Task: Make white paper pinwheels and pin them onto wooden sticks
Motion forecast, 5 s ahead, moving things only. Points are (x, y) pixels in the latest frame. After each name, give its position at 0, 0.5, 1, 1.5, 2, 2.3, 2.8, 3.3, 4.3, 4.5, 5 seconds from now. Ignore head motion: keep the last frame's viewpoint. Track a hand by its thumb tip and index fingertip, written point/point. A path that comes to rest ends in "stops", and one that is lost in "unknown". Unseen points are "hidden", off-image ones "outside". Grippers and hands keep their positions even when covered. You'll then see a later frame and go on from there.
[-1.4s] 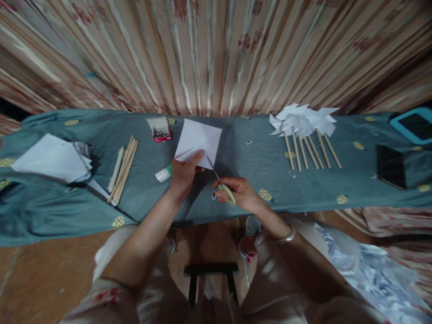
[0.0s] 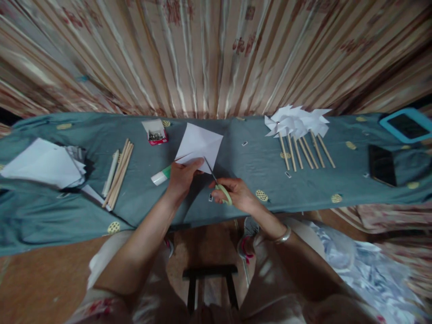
white paper square with diagonal slits: (199, 148) (201, 149) (201, 151) (202, 150) (202, 150) (202, 150) (202, 152) (203, 151) (203, 154) (216, 168) (224, 166)
scissors with pale green handles: (217, 183) (217, 182) (217, 182) (216, 182) (216, 182) (216, 182) (217, 183) (217, 183) (238, 167) (247, 157) (248, 149)
left hand: (207, 159)/(202, 159) (208, 159)/(202, 160) (208, 161)/(203, 162) (209, 160)/(204, 162) (209, 160)/(204, 163) (209, 161)/(203, 162) (210, 162)/(205, 161) (209, 162)/(205, 162) (207, 159)/(201, 154) (218, 172)/(213, 166) (221, 176)/(217, 173)
right hand: (210, 195)/(210, 190) (209, 196)/(211, 190) (210, 197)/(211, 190) (209, 195)/(211, 190) (209, 195)/(211, 190) (209, 195)/(211, 189) (210, 195)/(212, 190) (209, 194)/(212, 190) (232, 170)/(228, 173) (235, 162)/(235, 161) (234, 154)/(239, 152)

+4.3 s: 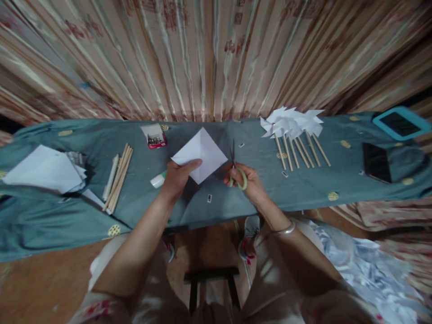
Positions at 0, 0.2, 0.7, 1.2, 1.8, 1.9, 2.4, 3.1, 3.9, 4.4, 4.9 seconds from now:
white paper square with diagonal slits: (200, 156) (213, 169) (221, 167) (233, 154) (210, 158) (206, 155) (190, 147) (193, 148) stops
scissors with pale green handles: (234, 167) (243, 158) (244, 150) (259, 142) (237, 151) (235, 152) (221, 185) (219, 183) stops
left hand: (204, 161)/(198, 156) (215, 173)/(211, 167) (219, 177)/(214, 174) (219, 173)/(215, 174) (205, 158)/(206, 155) (200, 155)/(202, 152) (184, 146)/(188, 144) (188, 148)/(194, 146) (188, 149)/(195, 148) (189, 149)/(194, 148) (189, 148)/(192, 145)
right hand: (228, 171)/(225, 174) (231, 163)/(232, 162) (230, 155)/(236, 153) (244, 144)/(250, 145) (224, 154)/(228, 156) (222, 155)/(225, 159) (216, 189)/(214, 192) (216, 190)/(213, 193) (215, 189)/(213, 193) (214, 192)/(214, 192) (213, 193)/(214, 192)

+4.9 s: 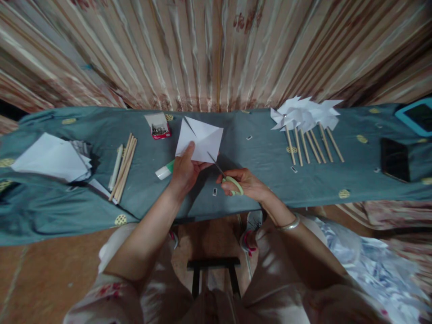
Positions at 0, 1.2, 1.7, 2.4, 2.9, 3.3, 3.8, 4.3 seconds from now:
white paper square with diagonal slits: (200, 140) (206, 145) (205, 146) (205, 146) (195, 139) (198, 140) (216, 156) (211, 152)
scissors with pale green handles: (224, 176) (225, 175) (224, 175) (223, 175) (224, 177) (243, 157) (246, 147) (239, 151)
left hand: (195, 139)/(197, 136) (202, 144)/(205, 145) (202, 143)/(205, 144) (202, 143)/(204, 145) (192, 137)/(191, 136) (195, 138)/(192, 138) (213, 151)/(212, 152) (203, 141)/(209, 145)
right hand: (219, 186)/(220, 185) (219, 185)/(220, 185) (218, 186)/(219, 184) (217, 186)/(219, 184) (220, 187)/(220, 186) (239, 161)/(234, 163) (233, 158)/(235, 152) (225, 163)/(230, 155)

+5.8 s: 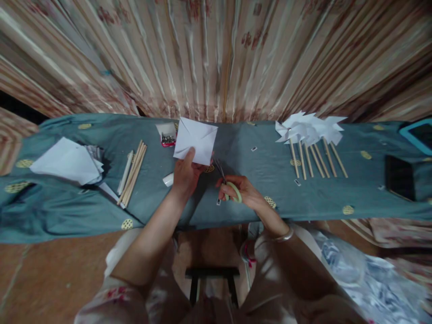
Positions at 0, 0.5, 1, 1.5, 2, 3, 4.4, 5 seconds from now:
white paper square with diagonal slits: (196, 142) (199, 145) (202, 149) (202, 148) (202, 148) (206, 151) stops
left hand: (195, 147)/(198, 143) (197, 151)/(203, 146) (202, 152)/(210, 151) (201, 153)/(209, 151) (201, 152)/(208, 151) (204, 158)/(213, 155) stops

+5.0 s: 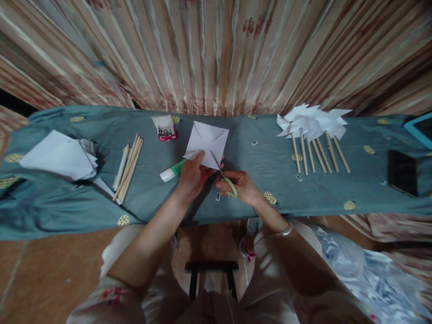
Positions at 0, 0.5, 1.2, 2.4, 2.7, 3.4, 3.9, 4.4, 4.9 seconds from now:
white paper square with diagonal slits: (206, 146) (206, 146) (203, 144) (224, 175) stops
scissors with pale green handles: (224, 176) (224, 177) (249, 188) (260, 173) stops
green and white glue stick: (178, 168) (178, 168) (178, 168) (178, 168) (178, 168) (178, 168) (178, 168) (185, 164) (237, 160)
white glue stick cap: (165, 176) (165, 176) (165, 176) (165, 176) (165, 176) (165, 176) (167, 175) (169, 174) (196, 178)
left hand: (204, 153)/(213, 149) (204, 153)/(213, 150) (202, 151)/(205, 142) (228, 202)/(233, 204) (216, 187)/(225, 181) (205, 189)/(210, 184) (189, 183)/(192, 176) (181, 174)/(179, 166) (206, 178)/(206, 171)
right hand: (213, 188)/(220, 186) (212, 188)/(219, 187) (236, 197)/(242, 190) (258, 176)/(261, 173) (240, 168)/(235, 167) (227, 171)/(225, 170) (231, 169)/(225, 170) (219, 168)/(217, 168) (224, 155)/(225, 161)

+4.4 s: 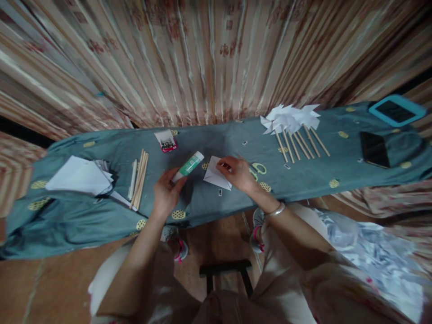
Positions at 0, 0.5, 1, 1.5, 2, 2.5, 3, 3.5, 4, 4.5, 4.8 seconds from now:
green and white glue stick: (190, 165) (228, 153) (241, 152) (233, 155) (228, 157) (225, 156) (221, 157) (221, 161) (226, 161) stops
white glue stick cap: (176, 178) (199, 177) (196, 176) stops
left hand: (186, 176)/(183, 171) (208, 176)/(207, 171) (211, 183)/(215, 171) (228, 194)/(227, 178) stops
right hand: (217, 167)/(216, 168) (219, 155)/(222, 160) (235, 153)/(235, 158) (225, 167)/(232, 166) (222, 167)/(228, 165) (220, 166)/(227, 165) (217, 169)/(223, 165) (218, 172)/(222, 168) (221, 172)/(227, 169) stops

